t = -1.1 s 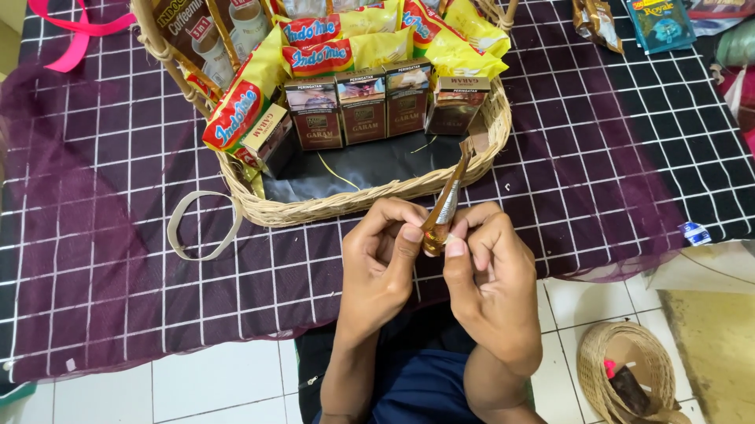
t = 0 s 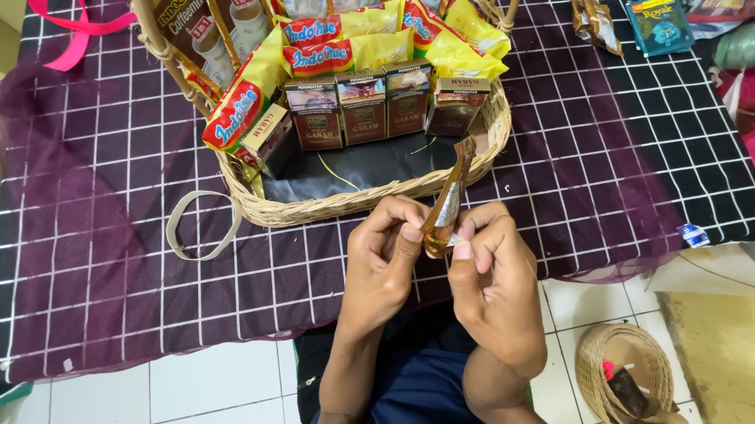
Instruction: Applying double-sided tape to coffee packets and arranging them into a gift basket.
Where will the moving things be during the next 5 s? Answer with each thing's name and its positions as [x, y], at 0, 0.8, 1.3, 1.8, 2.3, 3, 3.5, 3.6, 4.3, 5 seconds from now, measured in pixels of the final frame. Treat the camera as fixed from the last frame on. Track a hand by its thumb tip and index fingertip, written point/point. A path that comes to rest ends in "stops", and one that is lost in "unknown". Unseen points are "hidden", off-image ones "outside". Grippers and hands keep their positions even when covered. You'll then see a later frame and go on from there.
brown Indocafe coffee sachet: [447, 201] [455, 195] [446, 173] [431, 170] [431, 168] [464, 188] [459, 186] [458, 186] [447, 190] [442, 211]
left hand: [419, 225]/[421, 231] [414, 228]/[416, 213] [427, 225]/[416, 213] [416, 222]/[405, 216] [420, 223]/[407, 221] [423, 228]/[429, 236] [425, 226]/[423, 232] [425, 228]/[420, 229] [420, 234]/[413, 227] [411, 245]/[375, 243]
right hand: [462, 243]/[481, 266] [458, 236]/[473, 246] [441, 230]/[469, 215] [443, 216]/[461, 207] [441, 212]/[448, 204] [442, 226]/[450, 208] [446, 226]/[445, 222] [448, 225]/[445, 231] [439, 231]/[440, 233] [443, 259]/[446, 263]

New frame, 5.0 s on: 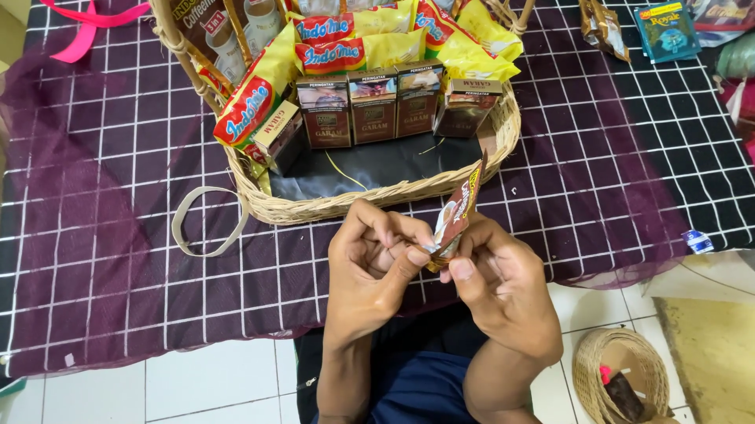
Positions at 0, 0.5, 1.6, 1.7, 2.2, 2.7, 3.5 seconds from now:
brown Indocafe coffee sachet: [455, 214] [450, 215] [439, 184] [442, 184] [467, 195] [447, 205] [388, 188]
left hand: [425, 248]/[388, 245] [421, 239]/[383, 238] [431, 218]/[424, 199] [431, 216]/[426, 201] [441, 225]/[440, 224] [430, 233]/[424, 234] [381, 217]/[378, 224]
right hand: [455, 263]/[457, 266] [455, 258]/[460, 259] [448, 222]/[465, 212] [445, 223]/[464, 216] [462, 224]/[497, 253] [474, 240]/[503, 263] [496, 227]/[505, 217]

